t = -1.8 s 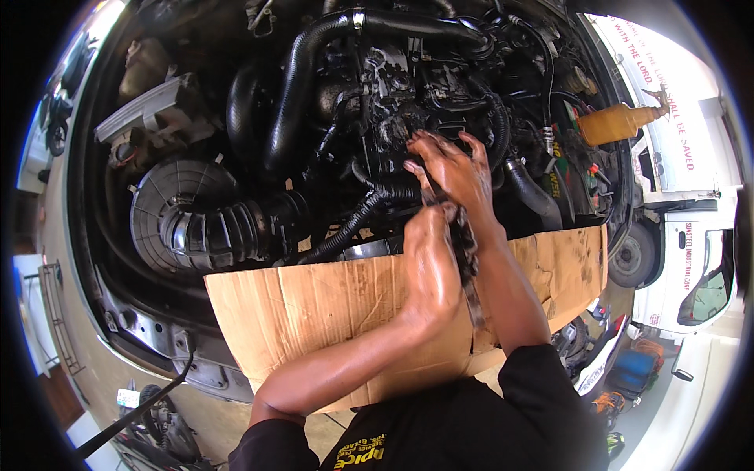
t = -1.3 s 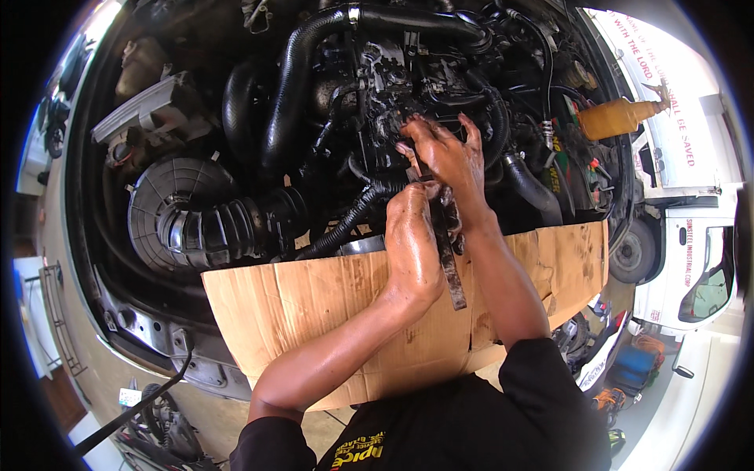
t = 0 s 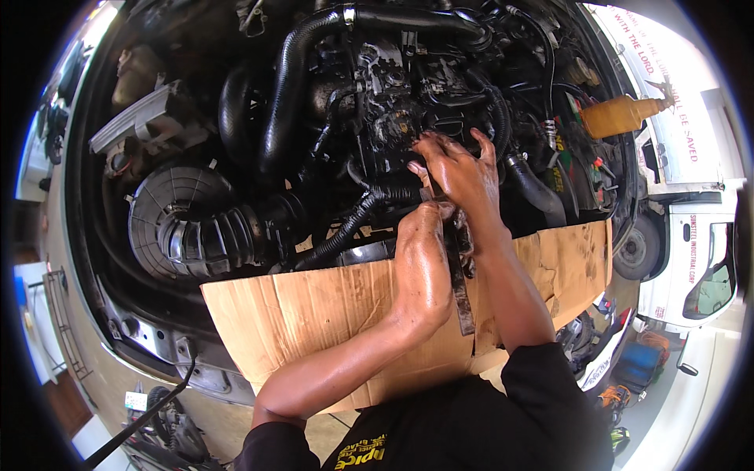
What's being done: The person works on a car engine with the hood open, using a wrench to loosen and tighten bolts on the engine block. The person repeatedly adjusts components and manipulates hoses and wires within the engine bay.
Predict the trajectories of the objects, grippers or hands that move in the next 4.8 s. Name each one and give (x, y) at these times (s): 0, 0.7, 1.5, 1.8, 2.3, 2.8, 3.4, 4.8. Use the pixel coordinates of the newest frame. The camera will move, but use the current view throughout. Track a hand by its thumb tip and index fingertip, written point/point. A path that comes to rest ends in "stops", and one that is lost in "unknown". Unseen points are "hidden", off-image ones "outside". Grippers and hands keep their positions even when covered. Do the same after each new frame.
long flat metal strip tool: (449, 235) (422, 241) (420, 211) (428, 220) (449, 228) (459, 204) (464, 212) (448, 216)
left hand: (410, 195)/(438, 205) (397, 185)/(430, 199) (403, 179)/(435, 192) (401, 182)/(434, 197) (428, 196)/(447, 210) (452, 191)/(454, 211) (456, 197)/(462, 212) (440, 191)/(450, 214)
right hand: (416, 156)/(421, 147) (410, 165)/(417, 156) (410, 157)/(418, 143) (405, 151)/(409, 141) (400, 155)/(401, 136) (409, 141)/(406, 124) (419, 147)/(421, 130) (406, 154)/(408, 139)

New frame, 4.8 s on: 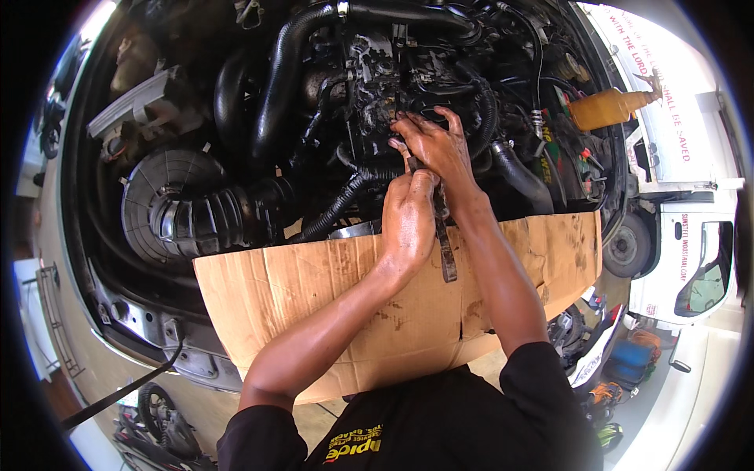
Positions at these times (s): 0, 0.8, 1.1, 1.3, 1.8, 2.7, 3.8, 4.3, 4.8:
long flat metal strip tool: (436, 200) (443, 185) (457, 186) (494, 131) (497, 139) (516, 56) (460, 36) (445, 37) (515, 33)
left hand: (427, 173)/(437, 197) (438, 158)/(437, 184) (464, 162)/(450, 200) (471, 152)/(463, 198) (464, 145)/(465, 192) (458, 143)/(469, 178) (435, 138)/(448, 157) (436, 136)/(448, 150) (436, 142)/(446, 157)
right hand: (396, 141)/(399, 127) (406, 107)/(398, 88) (412, 100)/(407, 80) (406, 99)/(409, 85) (404, 93)/(416, 88) (414, 71)/(419, 75) (404, 64)/(408, 64) (399, 65)/(403, 65) (408, 68)/(412, 66)

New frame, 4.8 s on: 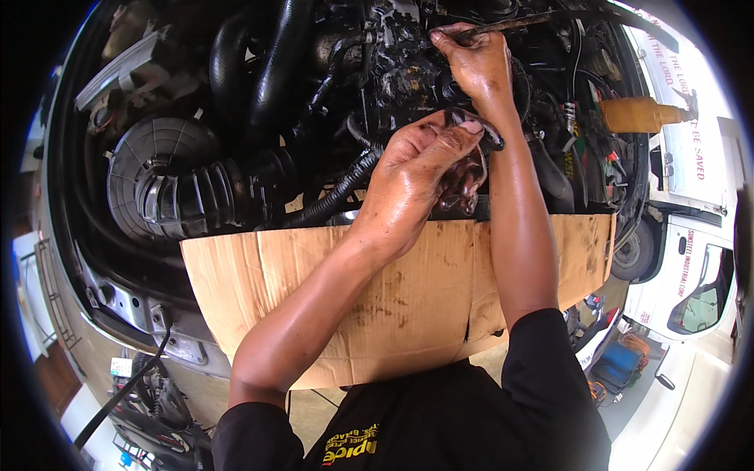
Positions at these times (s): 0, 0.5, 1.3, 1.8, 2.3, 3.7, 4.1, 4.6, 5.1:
long flat metal strip tool: (560, 15) (561, 30) (549, 16) (547, 22) (539, 14) (543, 15) (562, 71) (552, 28) (543, 20)
left hand: (471, 123)/(480, 143) (476, 120)/(489, 144) (459, 123)/(474, 133) (446, 119)/(468, 123) (449, 124)/(470, 129) (436, 108)/(453, 123) (434, 114)/(459, 117) (450, 119)/(470, 123) (446, 116)/(469, 119)
right hand: (435, 35)/(438, 33) (435, 40)/(444, 45) (434, 36)/(448, 48) (433, 37)/(445, 50) (438, 38)/(445, 52) (439, 34)/(447, 41) (428, 39)/(444, 48) (424, 35)/(440, 39) (420, 35)/(435, 40)

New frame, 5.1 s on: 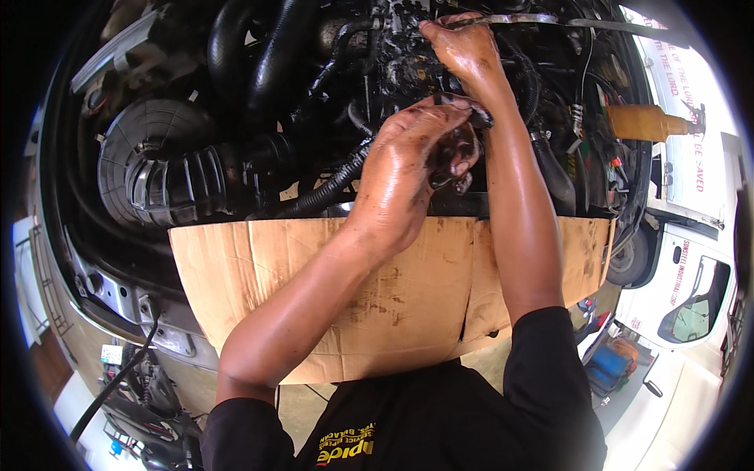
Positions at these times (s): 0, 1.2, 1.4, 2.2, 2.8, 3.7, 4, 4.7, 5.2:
long flat metal strip tool: (556, 20) (571, 49) (570, 59) (543, 76) (507, 106) (515, 138) (515, 145) (523, 140) (521, 133)
left hand: (455, 108)/(478, 114) (458, 106)/(474, 118) (468, 107)/(486, 137) (484, 94)/(506, 153) (485, 101)/(503, 152) (493, 119)/(502, 139) (496, 131)/(500, 151) (502, 122)/(501, 159) (498, 113)/(496, 151)
right hand: (428, 26)/(443, 31) (419, 29)/(431, 32) (408, 35)/(422, 32) (406, 38)/(414, 31) (409, 41)/(411, 26) (410, 59)/(419, 50) (414, 48)/(421, 44) (414, 56)/(422, 50) (409, 60)/(416, 52)

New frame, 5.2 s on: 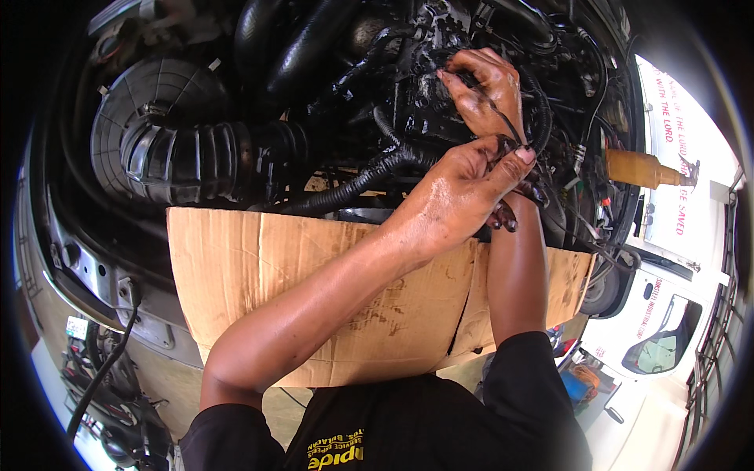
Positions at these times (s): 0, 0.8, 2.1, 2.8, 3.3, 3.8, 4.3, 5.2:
long flat metal strip tool: (536, 167) (532, 167) (540, 148) (528, 156) (516, 161) (517, 164) (539, 150) (558, 31)
left hand: (535, 152)/(522, 184) (531, 153)/(523, 182) (520, 131)/(521, 166) (513, 133)/(515, 167) (501, 135)/(502, 172) (506, 142)/(501, 179) (524, 124)/(525, 172) (515, 127)/(522, 166)
right hand: (446, 77)/(453, 70) (435, 69)/(444, 66) (439, 65)/(448, 60) (434, 62)/(444, 55) (433, 62)/(445, 58) (434, 62)/(449, 59) (427, 75)/(436, 67) (436, 46)/(452, 61)

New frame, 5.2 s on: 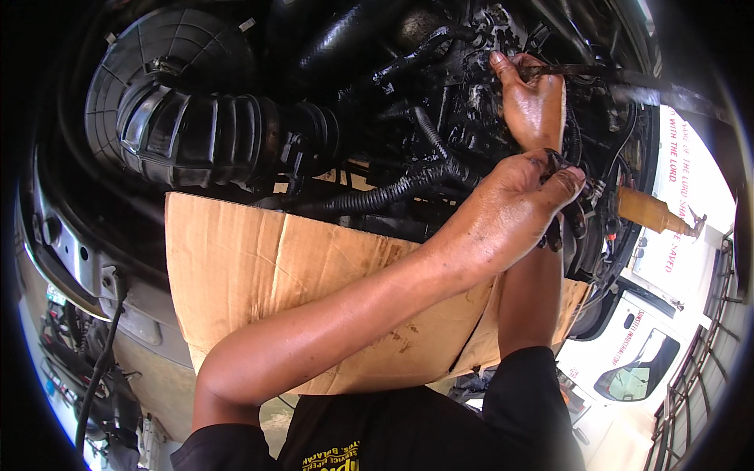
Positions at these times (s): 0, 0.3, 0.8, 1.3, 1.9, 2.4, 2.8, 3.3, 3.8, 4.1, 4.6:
long flat metal strip tool: (619, 78) (616, 105) (595, 82) (597, 88) (598, 64) (585, 64) (622, 100) (601, 90) (574, 58) (553, 25) (547, 42)
left hand: (577, 172)/(571, 209) (578, 179)/(569, 204) (586, 178)/(584, 205) (582, 183)/(573, 210) (578, 185)/(565, 210) (576, 188)/(566, 212) (555, 117)/(546, 116) outside outside (495, 42)/(488, 42) (494, 46)/(488, 42)
right hand: (494, 58)/(506, 77) (497, 65)/(497, 76) (501, 61)/(496, 75) (488, 62)/(487, 77) (483, 58)/(484, 77) (486, 69)/(491, 82) (572, 61)/(565, 58) (529, 58)/(531, 54) (529, 39)/(530, 36) (473, 60)/(477, 53) (441, 73)/(447, 67)

